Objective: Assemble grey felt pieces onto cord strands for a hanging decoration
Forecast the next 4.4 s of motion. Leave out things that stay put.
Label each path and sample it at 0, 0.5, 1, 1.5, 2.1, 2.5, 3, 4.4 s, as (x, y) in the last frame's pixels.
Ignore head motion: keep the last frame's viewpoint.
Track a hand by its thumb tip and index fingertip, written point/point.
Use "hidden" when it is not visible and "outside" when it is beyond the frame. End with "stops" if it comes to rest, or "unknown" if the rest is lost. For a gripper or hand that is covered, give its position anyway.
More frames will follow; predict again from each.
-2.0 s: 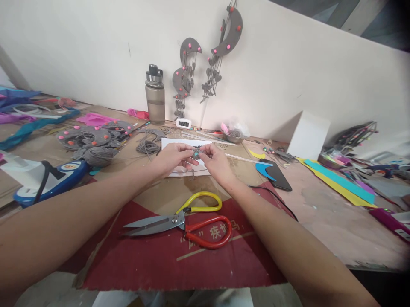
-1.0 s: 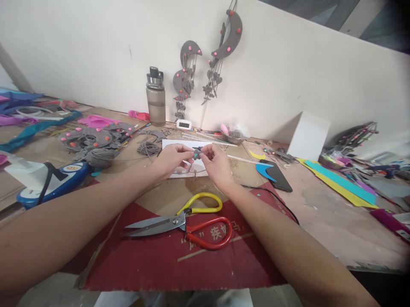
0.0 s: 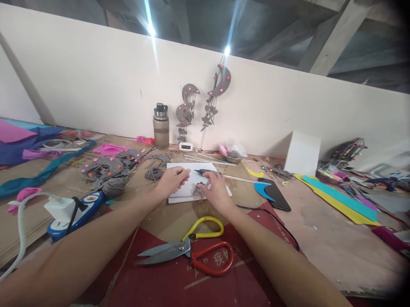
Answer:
grey cord with small felt stars: (198, 188) (191, 199) stops
left hand: (191, 171)/(187, 180) (200, 178)/(197, 181) (201, 182)/(196, 186) (200, 170)/(196, 180) (202, 177)/(198, 179) (200, 182)/(194, 186) (202, 176)/(197, 184) (201, 174)/(197, 181)
right hand: (200, 185)/(203, 178) (199, 179)/(203, 174) (200, 182)/(203, 170) (202, 174)/(200, 171) (202, 177)/(201, 172) (199, 181)/(200, 173) (199, 177)/(197, 173) (201, 174)/(198, 172)

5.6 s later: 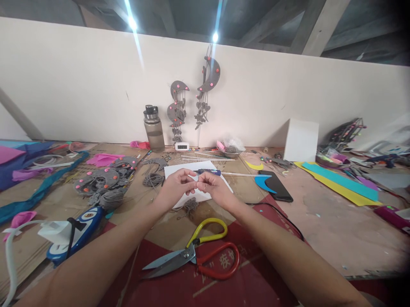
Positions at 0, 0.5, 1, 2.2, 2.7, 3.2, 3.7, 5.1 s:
left hand: (199, 184)/(196, 177) (196, 178)/(194, 176) (198, 180)/(195, 176) (197, 177)/(196, 178) (199, 180)/(196, 179) (194, 174)/(193, 173) (198, 178)/(197, 177) (192, 175)/(193, 177)
right hand: (197, 184)/(202, 187) (201, 176)/(196, 180) (196, 181)/(198, 183) (201, 176)/(202, 184) (198, 182)/(200, 184) (199, 179)/(198, 184) (199, 179)/(198, 183) (201, 176)/(203, 185)

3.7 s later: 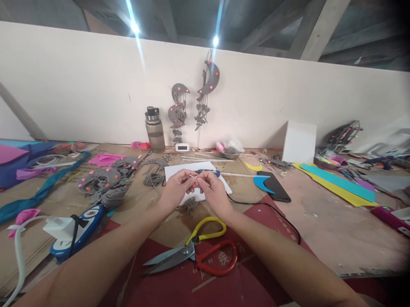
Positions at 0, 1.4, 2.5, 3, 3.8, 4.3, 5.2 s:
grey cord with small felt stars: (191, 203) (191, 203) (195, 182) (196, 181) (190, 179) (181, 168) (195, 173)
left hand: (198, 178)/(197, 177) (193, 175)/(193, 176) (194, 177)/(189, 178) (196, 179)/(192, 181) (181, 170)/(177, 171) (159, 156)/(154, 157) (187, 169)/(183, 168)
right hand: (199, 178)/(198, 183) (200, 176)/(203, 184) (198, 182)/(201, 182) (198, 186)/(200, 187) (203, 179)/(203, 181) (213, 170)/(214, 172) (200, 179)/(205, 170)

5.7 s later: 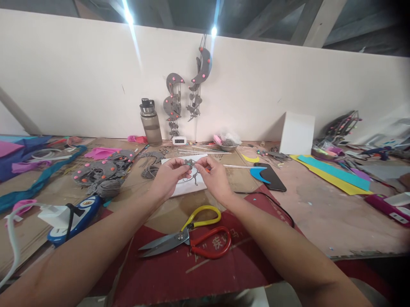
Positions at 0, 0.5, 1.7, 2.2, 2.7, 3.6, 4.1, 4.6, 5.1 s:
grey cord with small felt stars: (191, 166) (189, 168) (189, 168) (191, 167) (191, 166) (193, 168) (185, 166) (164, 158) (153, 159)
left hand: (192, 168)/(185, 166) (189, 166)/(186, 169) (190, 164)/(187, 165) (190, 165)/(189, 166) (193, 167)/(190, 167) (193, 168)/(192, 169) (184, 163)/(182, 165) (156, 150)/(153, 152) (148, 147)/(146, 148)
right hand: (198, 165)/(197, 167) (196, 169)/(194, 170) (196, 166)/(196, 170) (197, 166)/(197, 166) (196, 167)/(195, 170) (196, 167)/(199, 172) (195, 168)/(194, 173) (187, 174)/(187, 179) (177, 203)/(175, 209)

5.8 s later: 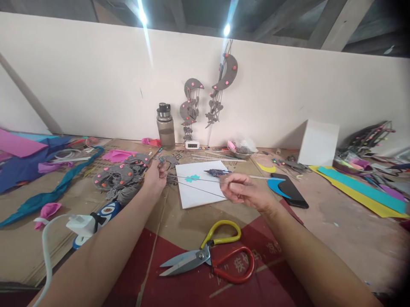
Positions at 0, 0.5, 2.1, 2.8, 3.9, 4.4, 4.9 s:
grey cord with small felt stars: (169, 173) hidden (194, 192) (189, 189) stops
blue hot glue gun: (218, 174) (218, 174) (228, 166) hidden (212, 175) stops
right hand: (229, 188)/(221, 192) (199, 224)/(189, 231) (226, 174)/(226, 173) unknown

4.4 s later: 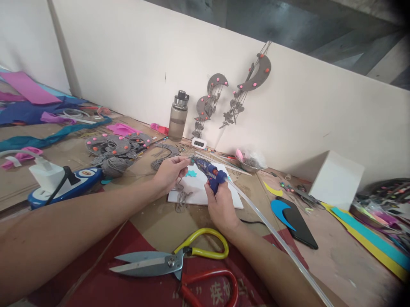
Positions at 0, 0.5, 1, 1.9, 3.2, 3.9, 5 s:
grey cord with small felt stars: (182, 183) (182, 183) (182, 184) (182, 184) (181, 178) (192, 159) (197, 163)
blue hot glue gun: (212, 172) (212, 173) (212, 173) (212, 173) (218, 174) (224, 182) (224, 182)
left hand: (193, 160)/(189, 164) (193, 160)/(189, 165) (193, 160)/(189, 164) (193, 160)/(189, 164) (191, 152)/(188, 156) (192, 152)/(192, 153) (198, 155)/(196, 158)
right hand: (208, 183)/(209, 175) (208, 184)/(208, 177) (207, 184)/(207, 177) (208, 184)/(208, 178) (216, 178)/(226, 190) (194, 156)/(197, 156) (203, 157)/(202, 167)

